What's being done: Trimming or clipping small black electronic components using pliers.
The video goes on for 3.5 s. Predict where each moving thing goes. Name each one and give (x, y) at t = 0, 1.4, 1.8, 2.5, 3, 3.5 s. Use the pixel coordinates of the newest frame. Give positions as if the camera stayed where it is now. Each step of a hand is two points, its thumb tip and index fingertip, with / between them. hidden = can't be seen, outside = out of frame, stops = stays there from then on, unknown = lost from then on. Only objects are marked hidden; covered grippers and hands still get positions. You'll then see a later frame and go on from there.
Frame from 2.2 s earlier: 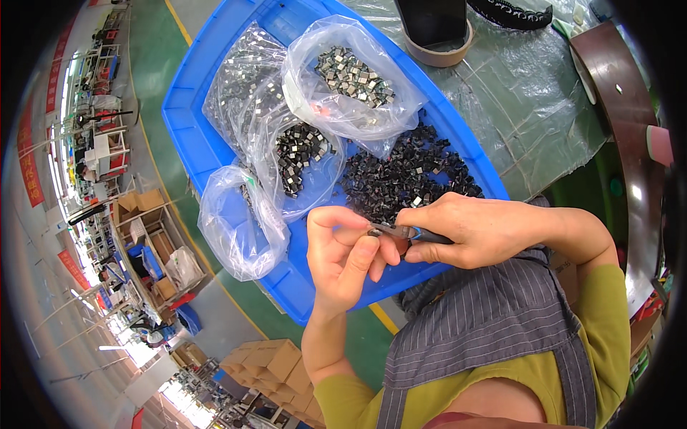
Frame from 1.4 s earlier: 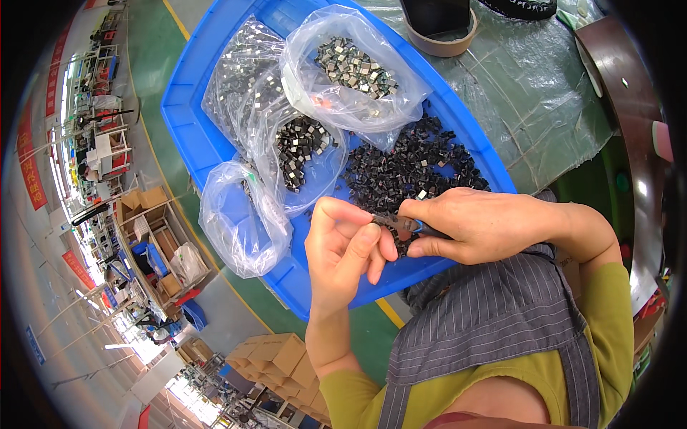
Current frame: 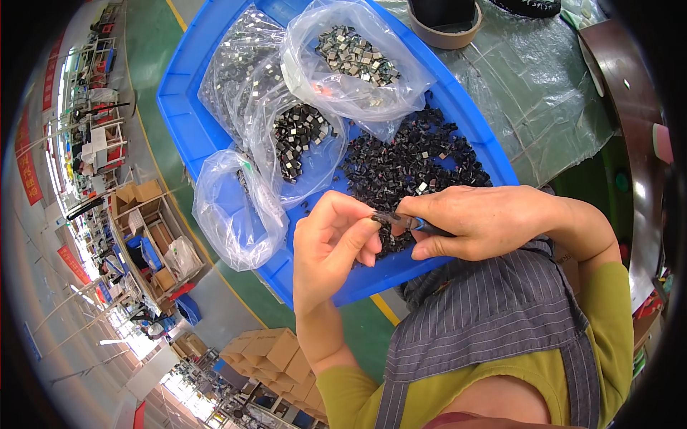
blue-handled cutting pliers: (411, 223) (401, 209) (401, 210) (392, 207) (401, 204) (407, 215)
small black and silver connector: (377, 218) (367, 213) (367, 213) (355, 206) stops
left hand: (371, 215)/(366, 213) (354, 208)/(357, 201) (357, 210)/(359, 202) (344, 206)/(343, 195) (339, 204)/(346, 186) (350, 214)/(347, 191)
right hand: (417, 253)/(413, 228) (425, 199)/(403, 171) (425, 197)/(403, 167) (416, 199)/(401, 178) (421, 205)/(411, 191) (416, 225)/(407, 204)

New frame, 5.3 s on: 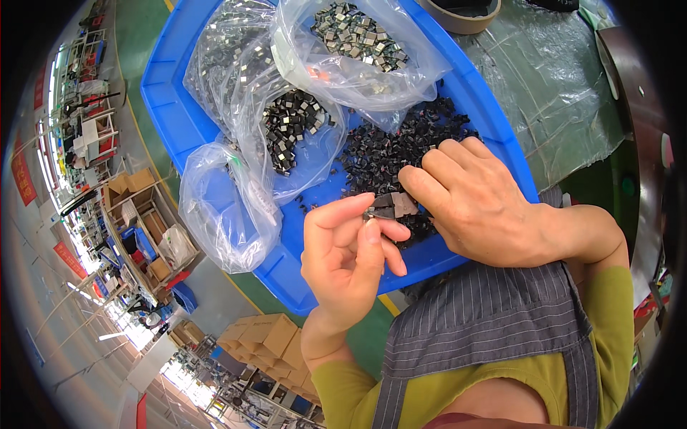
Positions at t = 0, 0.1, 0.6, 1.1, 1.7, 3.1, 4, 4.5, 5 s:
blue-handled cutting pliers: (408, 204) (408, 204) (411, 213) (410, 204) (409, 205) (411, 213) (414, 218) (411, 206) (413, 205)
right hand: (433, 200)/(427, 190) (433, 201)/(428, 192) (434, 222)/(428, 204) (426, 207)/(420, 191) (435, 202)/(428, 189) (435, 216)/(428, 200) (431, 228)/(427, 210) (433, 205)/(422, 189) (436, 199)/(424, 185)

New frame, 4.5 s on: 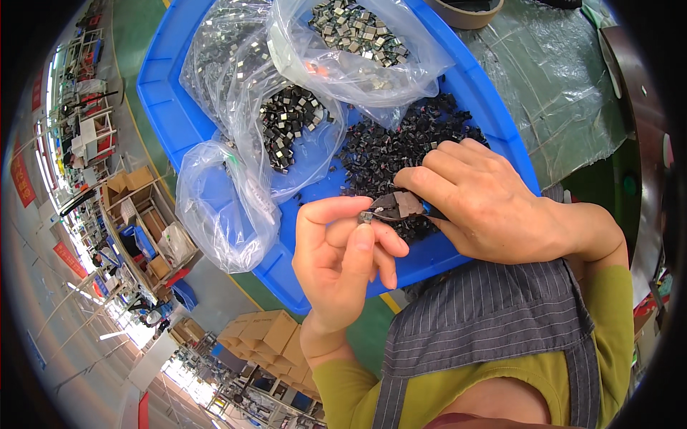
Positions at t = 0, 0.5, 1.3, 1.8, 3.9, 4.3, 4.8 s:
blue-handled cutting pliers: (412, 205) (414, 204) (412, 205) (422, 226) (458, 219) (448, 229) (442, 230)
small black and silver connector: (365, 217) (364, 216) (367, 216) (383, 230) (374, 208) (358, 117) hidden
left hand: (359, 227)/(352, 198) (363, 224)/(354, 197) (365, 225)/(357, 195) (373, 237)/(350, 172) (369, 216)/(357, 207) (348, 127)/(338, 102) (309, 124)/(298, 124)
right hand: (434, 203)/(423, 188) (437, 197)/(425, 183) (437, 205)/(428, 192) (429, 251)/(420, 234) (453, 224)/(434, 175) (460, 221)/(444, 201) (454, 224)/(442, 200)

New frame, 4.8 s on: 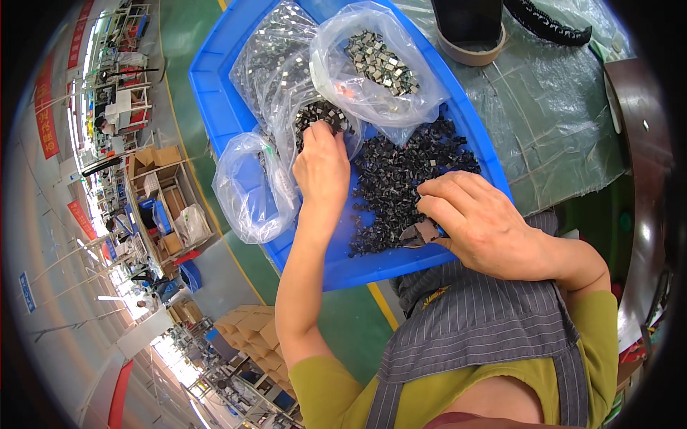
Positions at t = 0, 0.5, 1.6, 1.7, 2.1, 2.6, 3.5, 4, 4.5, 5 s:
blue-handled cutting pliers: (429, 231) (428, 189) (424, 188) (424, 187) (430, 186) (428, 197) (411, 212) (411, 207) (443, 185) (414, 206)
small black and silver connector: hidden (372, 167) (393, 190) (396, 188) (401, 188) (395, 193) (380, 204) (381, 197) (384, 200) (387, 203)
left hand: (338, 132)/(329, 130) (363, 174)/(358, 167) (390, 200)/(381, 182) (393, 200)/(385, 182) (396, 197)/(389, 183) (391, 199)/(403, 178) (373, 206)/(364, 193) (373, 202)/(364, 190) (406, 190)/(398, 190) (380, 206)/(379, 198)
right hand: (441, 229)/(431, 205) (435, 204)/(426, 183) (415, 207)/(411, 181) (415, 206)/(409, 178) (427, 202)/(418, 180) (417, 210)/(419, 192) (406, 233)/(413, 217) (404, 233)/(413, 215) (432, 206)/(427, 192) (408, 227)/(410, 210)

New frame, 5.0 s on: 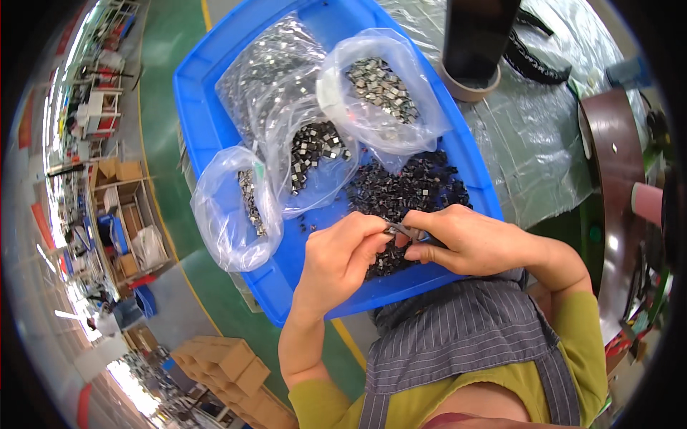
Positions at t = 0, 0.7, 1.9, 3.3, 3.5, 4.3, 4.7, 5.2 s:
blue-handled cutting pliers: (414, 234) (415, 235) (416, 223) (417, 245) (419, 248) (423, 238) (427, 230) (423, 235)
left hand: (382, 234)/(383, 226) (389, 235)/(385, 227) (381, 238)/(373, 207) (389, 246)/(380, 214) (391, 245)/(383, 198) (385, 236)/(388, 221) (372, 228)/(372, 212) (386, 236)/(382, 233)
right hand: (411, 254)/(409, 237) (413, 255)/(417, 238) (427, 228)/(422, 216) (420, 254)/(423, 240) (419, 266)/(417, 253) (416, 257)/(415, 243) (419, 254)/(410, 238) (418, 250)/(415, 236)

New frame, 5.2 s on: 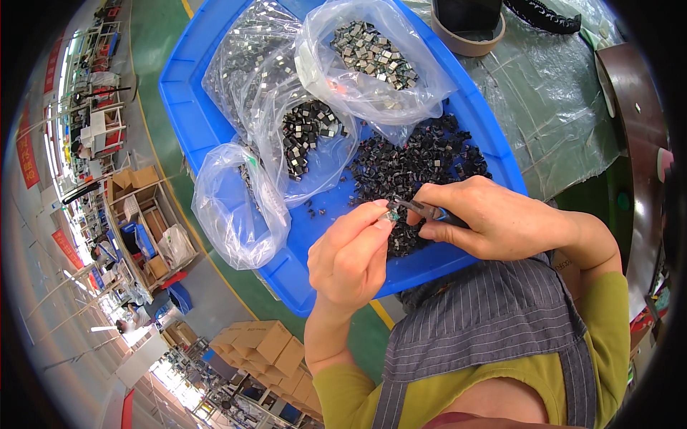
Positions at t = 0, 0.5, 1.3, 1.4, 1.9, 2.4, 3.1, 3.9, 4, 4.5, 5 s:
blue-handled cutting pliers: (432, 212) (439, 187) (437, 189) (438, 186) (460, 174) (475, 164) (475, 165) (484, 183) (483, 181) (483, 174) (470, 162)
small black and silver connector: (392, 213) (359, 214) hidden hidden hidden hidden hidden hidden hidden hidden hidden
small black and silver connector: hidden hidden hidden hidden (401, 197) (320, 225) (246, 251) hidden hidden hidden (211, 236)
left hand: (390, 217)/(381, 218) (336, 217)/(324, 217) (336, 132)/(327, 127) (321, 140)/(314, 134) (381, 204)/(382, 192) (215, 278)/(206, 264) (249, 258)/(247, 234) (245, 209)/(243, 203) (247, 206)/(245, 199) (253, 200)/(251, 187) (228, 242)/(217, 234)
right hand: (427, 231)/(424, 214) (427, 215)/(424, 198) (429, 211)/(419, 196) (430, 209)/(419, 193) (441, 198)/(431, 186) (454, 182)/(446, 172) (452, 184)/(457, 170) (461, 210)/(447, 190) (460, 211)/(446, 191) (458, 206)/(454, 184) (450, 189)/(455, 172)

